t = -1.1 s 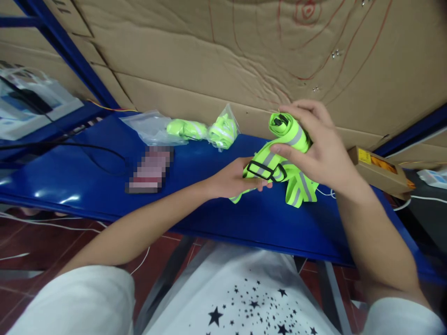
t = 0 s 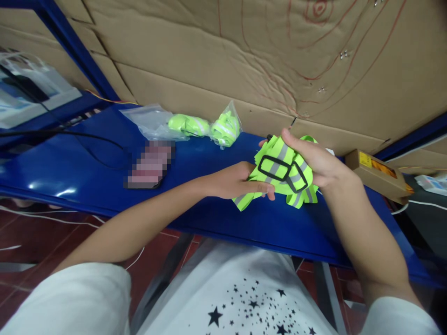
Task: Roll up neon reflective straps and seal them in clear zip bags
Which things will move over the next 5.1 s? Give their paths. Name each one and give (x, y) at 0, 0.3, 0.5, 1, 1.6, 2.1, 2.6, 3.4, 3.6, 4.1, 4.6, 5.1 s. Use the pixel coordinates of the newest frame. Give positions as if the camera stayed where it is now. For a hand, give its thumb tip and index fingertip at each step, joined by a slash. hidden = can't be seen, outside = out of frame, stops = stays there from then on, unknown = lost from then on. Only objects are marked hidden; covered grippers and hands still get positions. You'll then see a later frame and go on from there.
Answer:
neon reflective strap: (278, 169) (273, 170) (269, 170) (277, 170) (272, 178) (281, 169) (308, 160) (325, 166) (322, 175) (308, 178) (292, 225) (288, 232)
clear zip bag: hidden hidden hidden hidden hidden hidden hidden hidden (197, 83) (249, 189) (241, 199) (235, 188)
left hand: (276, 192)/(275, 199) (279, 189)/(277, 194) (279, 186)/(277, 189) (278, 190)/(272, 194) (278, 195)/(267, 191) (267, 163)/(260, 166) (247, 162)/(250, 144) unknown
right hand: (276, 132)/(261, 150) (272, 136)/(278, 145) (269, 151)/(260, 142) (265, 181)/(272, 152) (267, 175)/(267, 157) (271, 171)/(280, 148) (288, 167)/(309, 136) (311, 174)/(332, 149) (306, 177)/(325, 153) (299, 184)/(307, 159) (292, 239)/(272, 204) (290, 249)/(267, 212)

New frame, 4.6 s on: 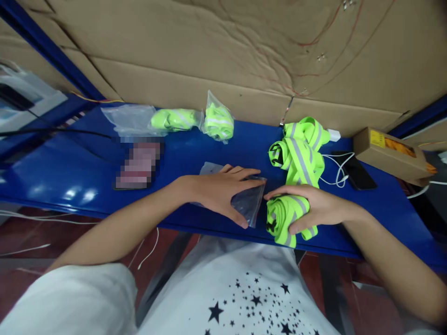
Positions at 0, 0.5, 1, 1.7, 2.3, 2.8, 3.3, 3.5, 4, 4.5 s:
neon reflective strap: (288, 219) (284, 226) (287, 183) (290, 176) (282, 186) (283, 185) (281, 190) (278, 191) (274, 191) (264, 176)
clear zip bag: (234, 193) (228, 181) (227, 178) (234, 175) (235, 180) (233, 178) (235, 179) (236, 179) (234, 178) (222, 171)
left hand: (249, 228)/(270, 182) (255, 225)/(274, 181) (271, 219)/(276, 162) (263, 204)/(273, 155) (265, 209)/(276, 161) (269, 205)/(275, 156) (271, 212)/(273, 156) (270, 214)/(270, 163) (272, 211)/(274, 163) (268, 198)/(266, 147)
right hand: (289, 233)/(267, 197) (287, 245)/(262, 205) (279, 183)/(286, 162) (282, 175)/(291, 157) (276, 184)/(278, 162) (274, 184)/(280, 163) (272, 194)/(270, 171) (275, 191)/(269, 171) (272, 188)/(272, 174) (261, 167)/(267, 158)

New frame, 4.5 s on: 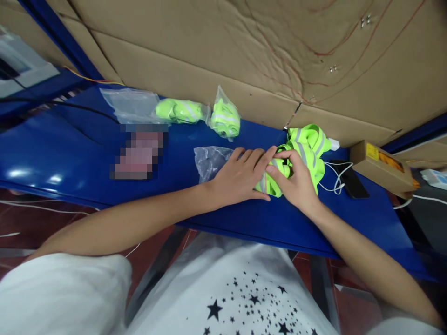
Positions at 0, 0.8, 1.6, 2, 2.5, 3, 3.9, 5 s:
neon reflective strap: (271, 178) (263, 181) (222, 169) (240, 180) (259, 212) (256, 201) (255, 191) (255, 197)
clear zip bag: (228, 169) (228, 170) (228, 168) (247, 179) (258, 206) (255, 196) (254, 186) (255, 191)
left hand: (271, 199)/(274, 149) (265, 199)/(279, 156) (267, 204)/(307, 200) (267, 177)/(269, 147) (279, 182)/(282, 183) (268, 170)/(274, 167) (270, 153)/(268, 161) (273, 165)/(272, 166)
right hand: (269, 168)/(275, 160) (263, 180)/(265, 163) (244, 219)/(236, 197) (274, 185)/(266, 180) (289, 169)/(279, 180) (282, 171)/(281, 163) (286, 163)/(290, 171) (284, 170)/(289, 172)

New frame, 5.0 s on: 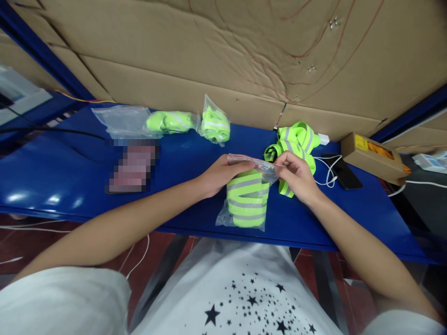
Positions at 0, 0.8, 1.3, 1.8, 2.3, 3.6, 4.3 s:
neon reflective strap: (247, 198) (248, 203) (247, 204) (247, 201) (247, 206) (246, 225) (251, 215)
clear zip bag: (247, 193) (248, 199) (247, 199) (247, 197) (246, 202) (245, 221) (250, 210)
left hand: (260, 166)/(261, 166) (265, 181)/(267, 172) (264, 182)/(267, 172) (262, 177)/(267, 170) (264, 181)/(268, 167) (269, 200)/(273, 170) (261, 169)/(256, 172)
right hand: (273, 169)/(278, 170) (272, 172)/(274, 175) (272, 175)/(276, 175) (274, 173)/(278, 174) (271, 177)/(273, 177) (258, 186)/(262, 187) (264, 176)/(265, 180)

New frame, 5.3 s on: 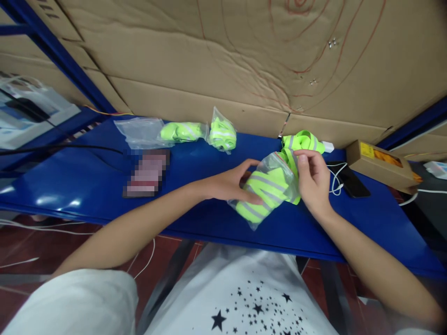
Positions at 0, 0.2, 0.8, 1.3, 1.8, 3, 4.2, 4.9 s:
neon reflective strap: (263, 194) (260, 180) (251, 143) stops
clear zip bag: (264, 191) (261, 179) (251, 144) stops
neon reflective strap: (293, 166) (293, 166) (295, 168) (276, 188) (262, 181) (258, 179) (227, 156) (237, 155)
right hand: (300, 157)/(293, 157) (286, 172)/(281, 171) (278, 170)/(280, 156) (269, 182)/(268, 167) (266, 199)/(264, 168) (266, 207)/(260, 208) (261, 205)/(268, 208) (260, 200)/(258, 178)

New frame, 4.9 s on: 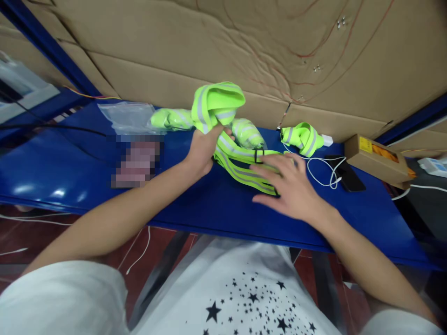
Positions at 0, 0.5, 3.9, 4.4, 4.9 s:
neon reflective strap: (233, 144) (240, 159) (261, 176) (267, 178) (267, 177)
left hand: (229, 121)/(226, 127) (226, 123)/(221, 107) outside/(154, 20) (248, 175)/(264, 161) (247, 169)/(261, 150)
right hand: (256, 193)/(254, 170) (288, 171)/(295, 164) unknown

